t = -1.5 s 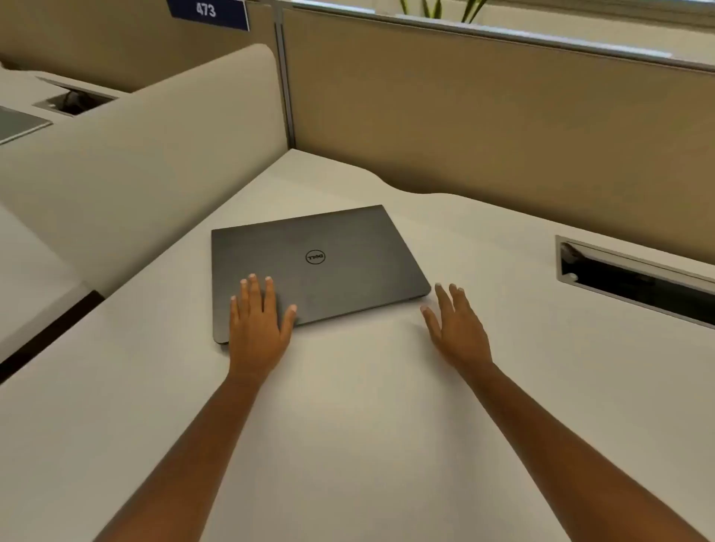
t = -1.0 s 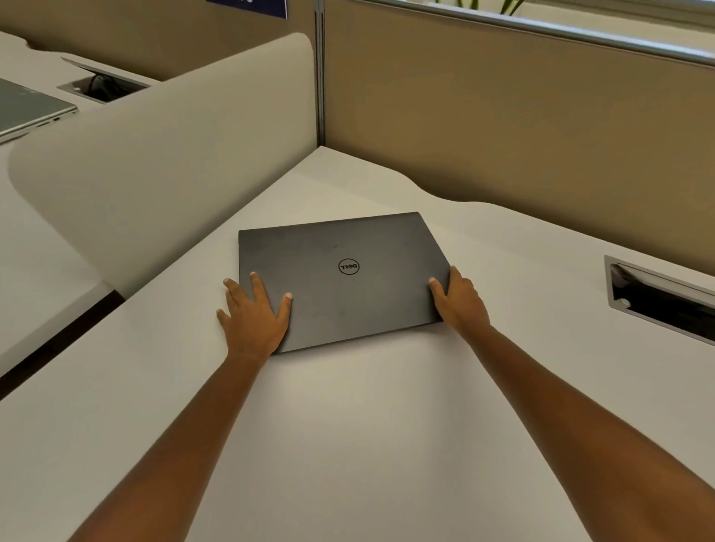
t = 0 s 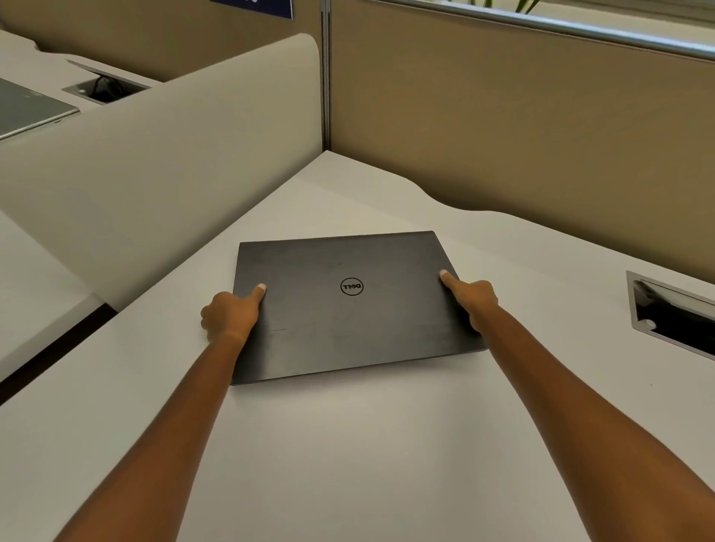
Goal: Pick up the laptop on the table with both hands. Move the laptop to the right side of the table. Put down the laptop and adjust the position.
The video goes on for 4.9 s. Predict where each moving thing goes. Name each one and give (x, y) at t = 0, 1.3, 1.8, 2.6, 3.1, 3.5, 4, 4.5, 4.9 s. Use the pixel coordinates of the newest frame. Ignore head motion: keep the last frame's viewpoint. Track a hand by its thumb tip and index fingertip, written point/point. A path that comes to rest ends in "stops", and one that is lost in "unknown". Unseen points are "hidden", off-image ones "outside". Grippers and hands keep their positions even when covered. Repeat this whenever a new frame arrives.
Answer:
dark gray Dell laptop: (353, 300) (525, 362) (696, 445) outside outside outside outside outside outside
left hand: (262, 284)/(236, 308) (403, 302)/(382, 331) (541, 354)/(510, 379) (628, 426)/(619, 463) (618, 430)/(615, 472) (617, 433)/(566, 433) (620, 454)/(573, 427) (648, 534)/(601, 469) outside/(624, 468)
right hand: (439, 270)/(458, 291) (651, 358)/(653, 389) outside outside outside outside outside outside outside

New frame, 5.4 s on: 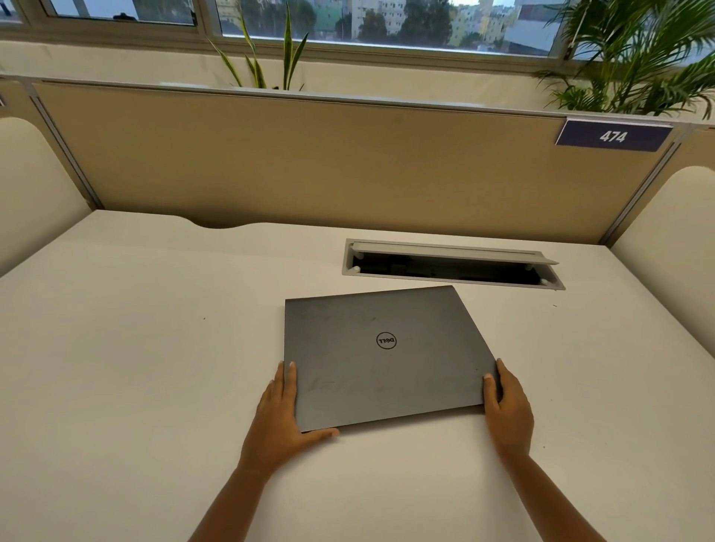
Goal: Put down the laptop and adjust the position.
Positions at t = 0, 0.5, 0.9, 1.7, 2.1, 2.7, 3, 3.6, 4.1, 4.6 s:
left hand: (338, 430)/(284, 357) (334, 423)/(283, 350) (334, 424)/(285, 347) (325, 415)/(286, 337) (324, 414)/(284, 339) (321, 409)/(284, 343) (320, 409)/(285, 343) (316, 405)/(284, 340) (311, 403)/(284, 348) (298, 395)/(280, 349)
right hand: (492, 379)/(501, 362) (489, 380)/(504, 363) (488, 381)/(502, 365) (485, 384)/(501, 370) (485, 389)/(501, 372) (495, 397)/(496, 385) (496, 398)/(499, 387) (496, 402)/(498, 389) (502, 414)/(507, 392) (491, 418)/(499, 392)

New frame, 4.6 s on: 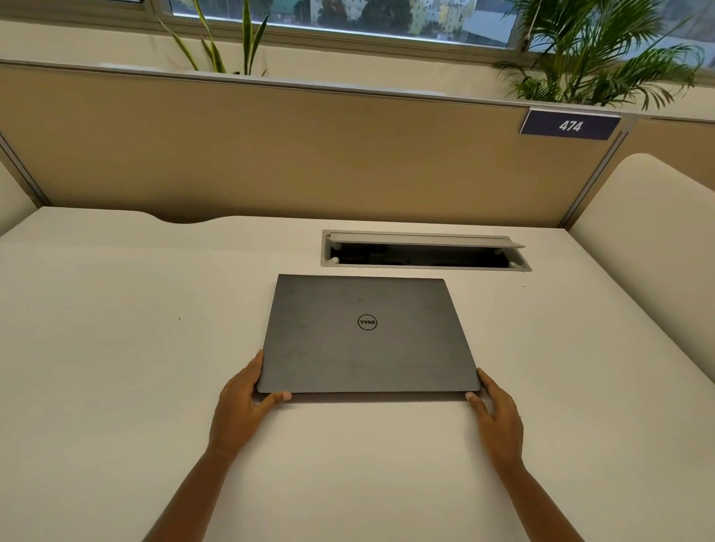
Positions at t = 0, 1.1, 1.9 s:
left hand: (286, 389)/(265, 345) (309, 371)/(284, 335) (362, 374)/(329, 338)
right hand: (473, 395)/(479, 370) (444, 375)/(453, 353) (385, 367)/(400, 338)

